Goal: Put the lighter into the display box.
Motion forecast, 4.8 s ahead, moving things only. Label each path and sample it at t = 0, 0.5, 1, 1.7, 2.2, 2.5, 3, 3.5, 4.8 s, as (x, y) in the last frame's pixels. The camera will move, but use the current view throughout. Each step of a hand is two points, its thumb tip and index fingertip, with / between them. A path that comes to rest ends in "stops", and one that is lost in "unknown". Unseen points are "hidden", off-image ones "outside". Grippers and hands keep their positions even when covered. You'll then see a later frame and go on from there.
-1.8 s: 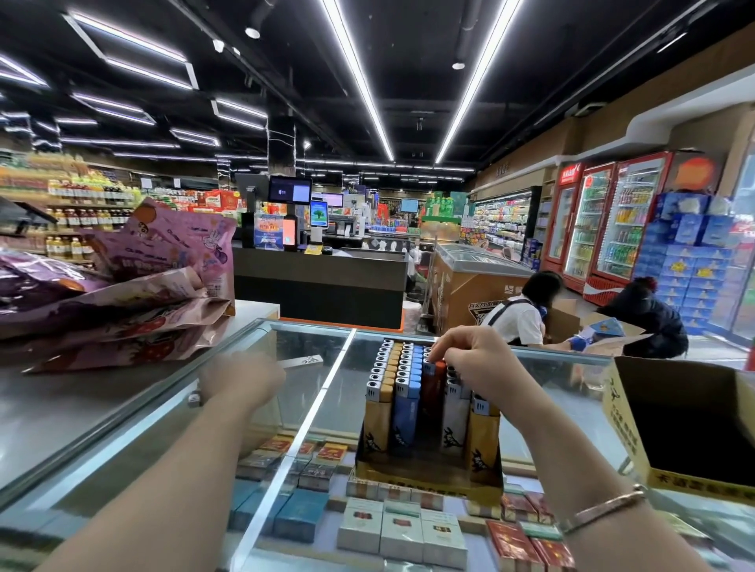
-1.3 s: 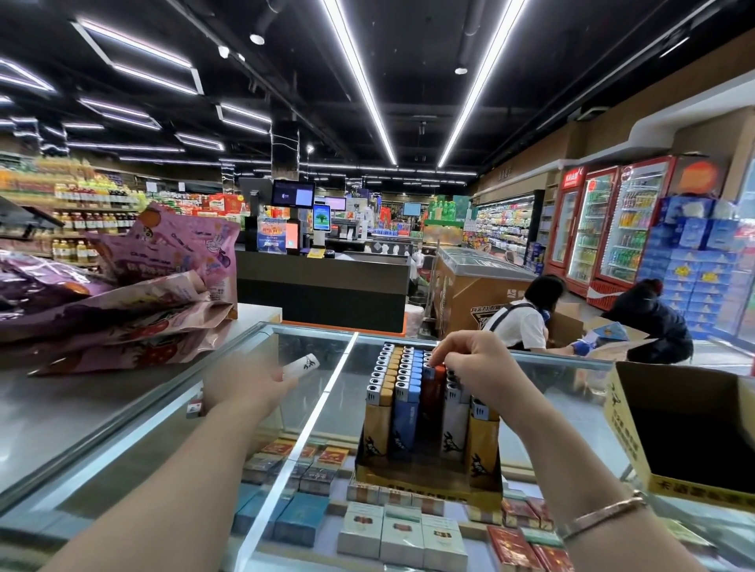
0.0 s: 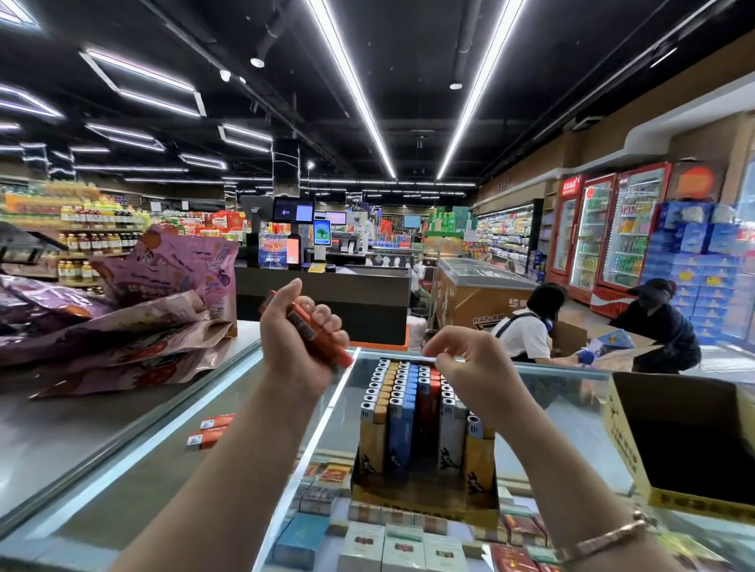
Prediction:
red lighter: (321, 337) (409, 310) (421, 362) (440, 371) (427, 407) (426, 412) (427, 416) (427, 416) hidden
red lighter: (270, 301) (355, 308) (356, 342) (354, 344) (356, 340) (377, 334) (400, 329) (434, 342) (428, 420)
left hand: (303, 280)/(308, 308) (346, 280)/(370, 297) (361, 316)/(364, 330) (353, 317)/(356, 329) (351, 324)/(353, 327) (364, 321)/(367, 323) (385, 326)/(385, 326) (414, 330)/(421, 342) (416, 382)/(434, 380)
right hand: (432, 353)/(420, 357) (433, 329)/(437, 319) (435, 343)/(436, 337) (440, 345)/(448, 332) (420, 377)/(412, 366) (419, 387)/(410, 380) (432, 355)/(419, 331) (447, 316)/(449, 308) (417, 387)/(414, 384)

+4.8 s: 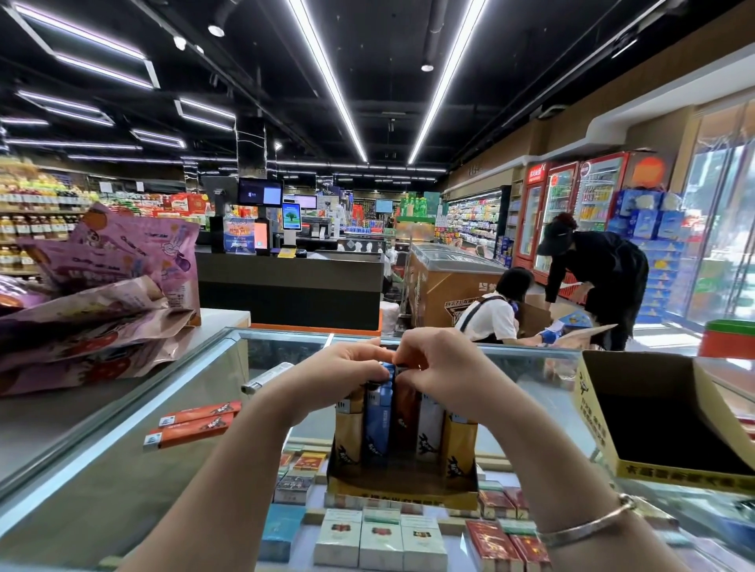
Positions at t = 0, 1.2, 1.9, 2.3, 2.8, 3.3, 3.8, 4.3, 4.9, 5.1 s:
red lighter: (190, 430) (190, 430) hidden hidden (233, 451) (335, 318) (376, 316) (416, 354) (406, 417) (406, 418)
red lighter: (201, 413) (201, 413) (223, 425) (218, 419) (236, 397) (296, 291) (328, 304) (334, 316) (328, 315) (328, 329)
white lighter: (267, 379) (294, 378) (230, 404) (219, 400) (235, 379) (271, 282) (309, 293) (314, 305) (308, 305) (303, 303)
left hand: (394, 369)/(412, 365) (272, 380)/(287, 370) (208, 404)/(242, 380) (246, 428)/(221, 403) (235, 421)/(233, 411) (319, 293)/(308, 286) (350, 300)/(346, 301) (353, 302)/(345, 329) (348, 296)/(341, 329) (333, 290)/(342, 316)
right hand: (395, 374)/(391, 370) (393, 383)/(403, 374) (392, 384)/(401, 376) (393, 383)/(401, 376) (389, 382)/(398, 375) (381, 347)/(386, 333) (381, 321)/(378, 308) (402, 335)/(399, 319) (399, 390)/(399, 378) (400, 390)/(401, 382)

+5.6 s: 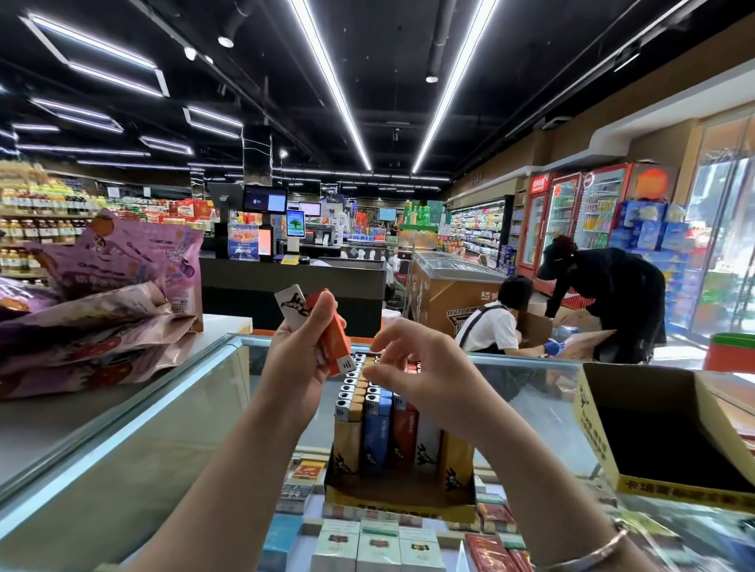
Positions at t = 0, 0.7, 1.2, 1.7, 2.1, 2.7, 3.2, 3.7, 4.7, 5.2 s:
red lighter: (334, 337) (416, 327) (409, 411) (404, 433) (403, 436) stops
white lighter: (294, 308) (338, 316) (358, 339) (360, 340) (355, 335) (336, 329) (372, 325) (442, 381) (431, 441) (427, 442)
left hand: (329, 302)/(334, 307) (363, 316)/(378, 330) (378, 346)/(376, 369) (378, 347)/(379, 368) (377, 337)/(381, 361) (366, 314)/(349, 321) (376, 321)/(367, 319) (411, 431)/(426, 376) (414, 431)/(424, 384) (415, 368)/(398, 336)
right hand: (357, 372)/(369, 358) (442, 308)/(437, 290) (403, 375)/(392, 368) (398, 402)/(387, 393) (402, 409)/(388, 398) (370, 367)/(379, 361) (401, 334)/(406, 319) (444, 347)/(430, 338) (413, 418)/(419, 396) (429, 377)/(433, 355)

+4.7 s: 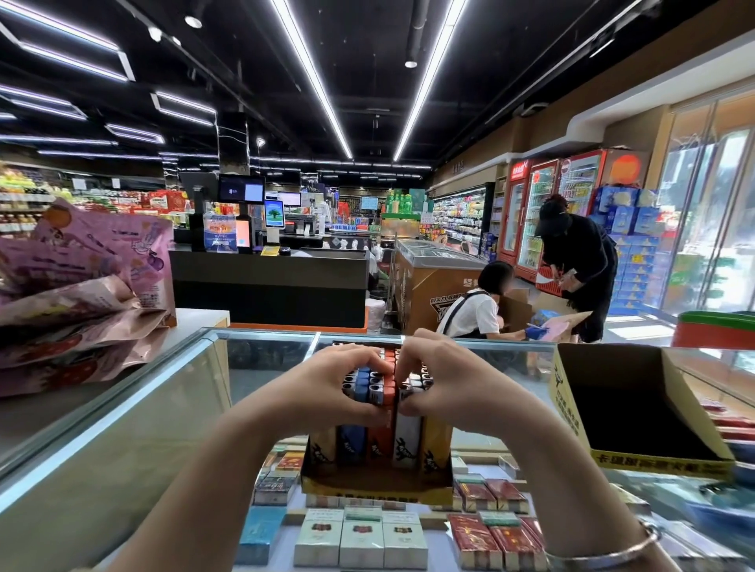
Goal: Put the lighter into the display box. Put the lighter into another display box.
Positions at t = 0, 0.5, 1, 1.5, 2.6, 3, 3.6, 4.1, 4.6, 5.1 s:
red lighter: (380, 427) (380, 427) (380, 427) (321, 417) hidden hidden hidden hidden hidden hidden
white lighter: (408, 427) (405, 429) (405, 429) (348, 418) hidden hidden hidden hidden hidden hidden
display box full of lighters: (379, 434) (379, 434) (375, 427) (323, 416) (284, 404) stops
empty yellow display box: (634, 409) (634, 409) (634, 409) (634, 409) (634, 409) (630, 412) (584, 383) (466, 402) (472, 403) (471, 409)
blue lighter: hidden hidden hidden hidden hidden hidden outside outside outside (610, 509)
left hand: (391, 418)/(401, 371) (390, 355)/(375, 323) (351, 355)/(338, 333) (306, 350)/(304, 355) (400, 335)/(404, 323) (586, 418)/(583, 380) (541, 396)/(540, 385) (424, 422)/(411, 376) (432, 418)/(417, 375) (423, 429)/(413, 367)
right hand: (390, 405)/(395, 383) (404, 364)/(410, 341) (397, 370)/(409, 350) (353, 357)/(364, 347) (431, 353)/(421, 346) (657, 392)/(651, 370) (653, 417)/(632, 383) (529, 432)/(512, 403) (667, 462)/(649, 466) (585, 491)/(558, 460)

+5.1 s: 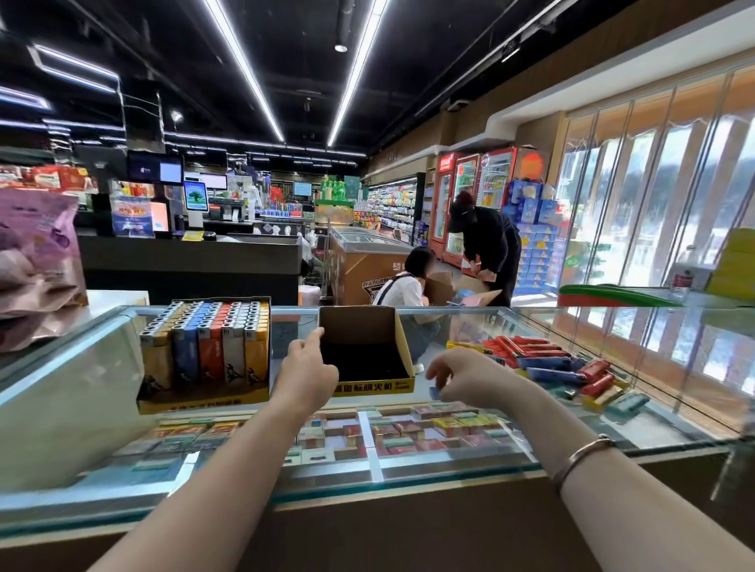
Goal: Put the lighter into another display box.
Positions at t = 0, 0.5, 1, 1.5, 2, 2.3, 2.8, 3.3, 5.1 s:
empty yellow display box: (365, 351) (361, 354) (372, 364) (370, 367) (369, 373) stops
blue lighter: (436, 393) (439, 387) (363, 316) (345, 318) (332, 328) stops
left hand: (324, 367)/(318, 322) (323, 358)/(303, 313) (335, 372)/(327, 309) (332, 374)/(329, 312) (330, 373)/(332, 311) (332, 370)/(333, 309) (340, 368)/(334, 313) (342, 357)/(335, 315) (345, 361)/(336, 317)
right hand: (436, 395)/(422, 378) (430, 388)/(439, 391) (375, 330)/(364, 316) (353, 318)/(347, 297) (331, 326)/(328, 317) (343, 321)/(347, 314) (341, 315)/(334, 308) (341, 313)/(338, 311) (339, 317)/(336, 314)

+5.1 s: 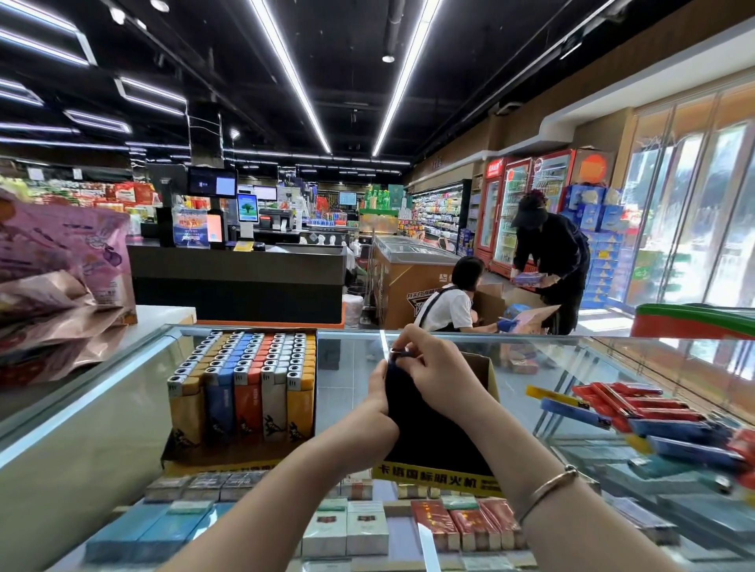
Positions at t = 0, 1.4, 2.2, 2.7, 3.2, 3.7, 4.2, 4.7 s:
empty yellow display box: (434, 428) (476, 406) (473, 405) (474, 407) (464, 405) (466, 418) (456, 411) (435, 410)
blue lighter: (398, 370) (431, 362) (431, 362) (431, 362) (431, 362) hidden hidden hidden
yellow lighter: (554, 397) (554, 397) (554, 397) (542, 403) (496, 380) (439, 353) (429, 342) (429, 363)
blue lighter: (574, 414) (574, 414) (574, 414) (549, 413) (531, 382) (462, 322) (513, 326) (493, 336)
red lighter: hidden hidden hidden hidden (576, 426) (485, 384) (539, 400) (587, 414)
left hand: (405, 410)/(393, 353) (414, 415)/(413, 344) (414, 414)/(417, 340) (416, 416)/(419, 343) (408, 410)/(405, 339) (438, 362)/(443, 316) (428, 343)/(430, 311) (427, 353)/(437, 324)
right hand: (399, 356)/(395, 353) (629, 438)/(618, 408) (590, 413)/(568, 386) (563, 419)/(547, 414) (522, 404)/(523, 400) (433, 341)/(437, 342) (486, 341)/(488, 348) (470, 355)/(470, 356)

